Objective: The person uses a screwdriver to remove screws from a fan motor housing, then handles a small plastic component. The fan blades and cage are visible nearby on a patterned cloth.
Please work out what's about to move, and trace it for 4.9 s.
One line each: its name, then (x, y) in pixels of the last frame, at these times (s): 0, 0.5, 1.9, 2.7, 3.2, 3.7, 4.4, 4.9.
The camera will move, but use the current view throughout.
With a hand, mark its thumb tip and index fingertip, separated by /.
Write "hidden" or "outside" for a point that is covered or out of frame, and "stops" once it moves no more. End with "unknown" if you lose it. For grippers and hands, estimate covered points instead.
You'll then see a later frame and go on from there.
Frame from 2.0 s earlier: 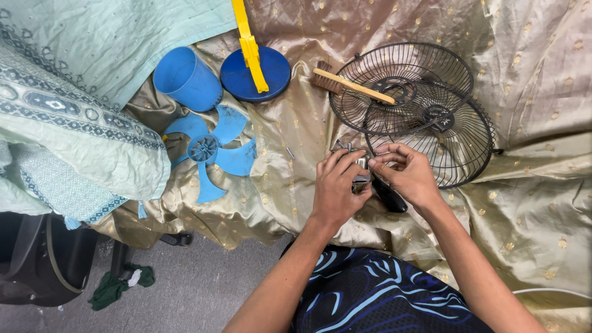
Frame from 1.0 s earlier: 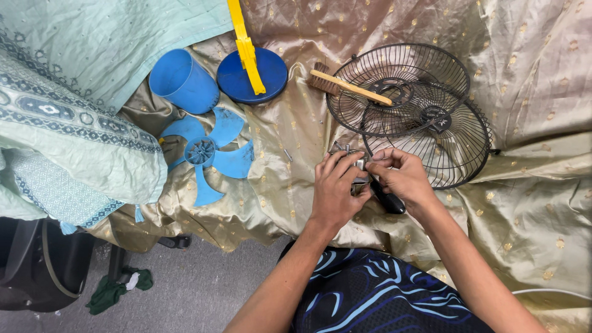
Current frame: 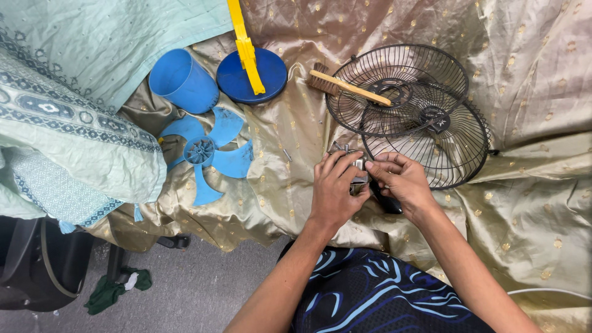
right hand: (369, 166)/(374, 162) (368, 168)/(370, 150) (376, 168)/(376, 161) (372, 174)/(369, 164) (369, 169)/(368, 168) (368, 170)/(372, 169) (371, 172)/(368, 173) (370, 175)/(371, 165)

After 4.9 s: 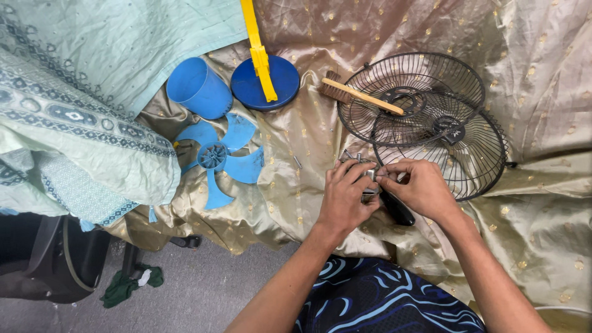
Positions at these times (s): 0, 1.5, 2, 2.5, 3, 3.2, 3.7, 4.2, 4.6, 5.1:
right hand: (381, 182)/(382, 171) (382, 175)/(387, 170) (384, 174)/(389, 172) (381, 175)/(384, 166) (382, 174)/(385, 163) (382, 175)/(386, 169) (382, 177)/(382, 169) (384, 176)/(389, 162) (385, 176)/(393, 173) (385, 173)/(394, 174)

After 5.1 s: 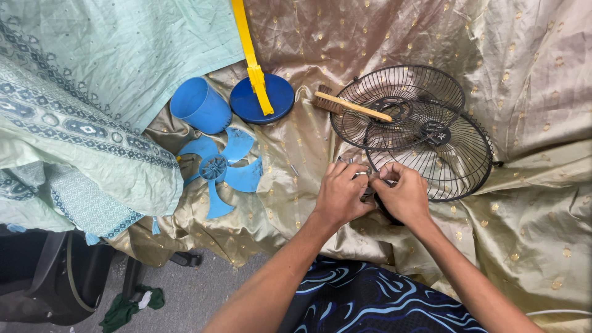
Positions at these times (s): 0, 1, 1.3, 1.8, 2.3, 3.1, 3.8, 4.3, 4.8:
left hand: (369, 202)/(363, 187) (367, 199)/(360, 189) (368, 200)/(359, 191) (365, 199)/(356, 193) stops
right hand: (373, 178)/(382, 179) (369, 178)/(373, 172) stops

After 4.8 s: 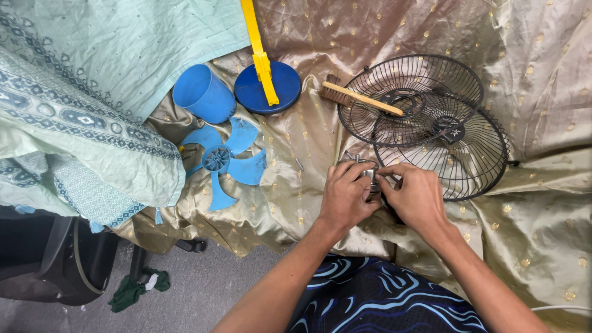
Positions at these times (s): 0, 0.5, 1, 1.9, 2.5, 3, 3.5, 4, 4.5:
right hand: (382, 181)/(383, 174) (382, 179)/(383, 168) (381, 181)/(384, 174) (380, 181)/(381, 173) (375, 185)/(375, 174) (379, 181)/(383, 171) (376, 200)/(397, 161) (372, 200)/(377, 168) (378, 202)/(382, 171)

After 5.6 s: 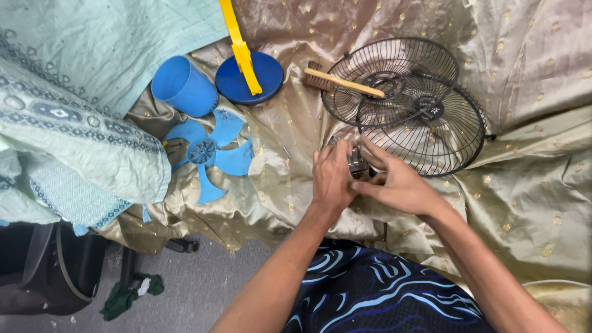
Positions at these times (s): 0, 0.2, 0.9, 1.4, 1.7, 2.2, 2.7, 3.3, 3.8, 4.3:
metal fan motor: (355, 160) (353, 160) (352, 161) (353, 161) (346, 161) (338, 150) stops
black-handled screwdriver: (373, 172) (373, 172) (373, 172) (373, 172) (369, 174) (376, 166) (385, 180) stops
left hand: (362, 179)/(351, 152) (368, 175)/(353, 151) (364, 174)/(353, 155) (362, 178)/(354, 146) (359, 179)/(353, 142) (350, 167)/(340, 134) stops
right hand: (357, 188)/(364, 134) (373, 167)/(386, 130) (373, 172)/(375, 147) (373, 172)/(375, 152) (377, 195)/(387, 165) (390, 184)/(395, 187) (395, 194)/(402, 205) (388, 192)/(395, 198) stops

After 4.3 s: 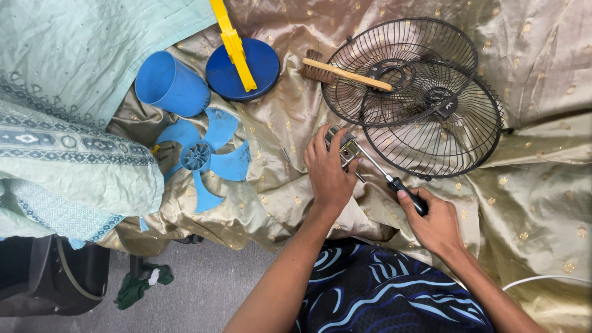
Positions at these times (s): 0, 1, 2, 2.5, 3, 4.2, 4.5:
metal fan motor: (343, 149) (340, 148) (340, 150) (340, 151) (341, 147) (333, 137) (327, 138)
black-handled screwdriver: (393, 182) (389, 182) (396, 181) (395, 182) (402, 177) (394, 152) (384, 152)
left hand: (357, 162)/(343, 130) (355, 163)/(343, 130) (353, 165)/(344, 131) (354, 165)/(343, 131) (353, 166)/(344, 129) (348, 151)/(331, 118) (342, 146)/(326, 118)
right hand: (400, 195)/(406, 198) (404, 189)/(397, 192) (403, 182)/(404, 193) (398, 202)/(408, 194) (410, 177)/(408, 201) (405, 166)/(406, 162) (397, 168)/(401, 153)

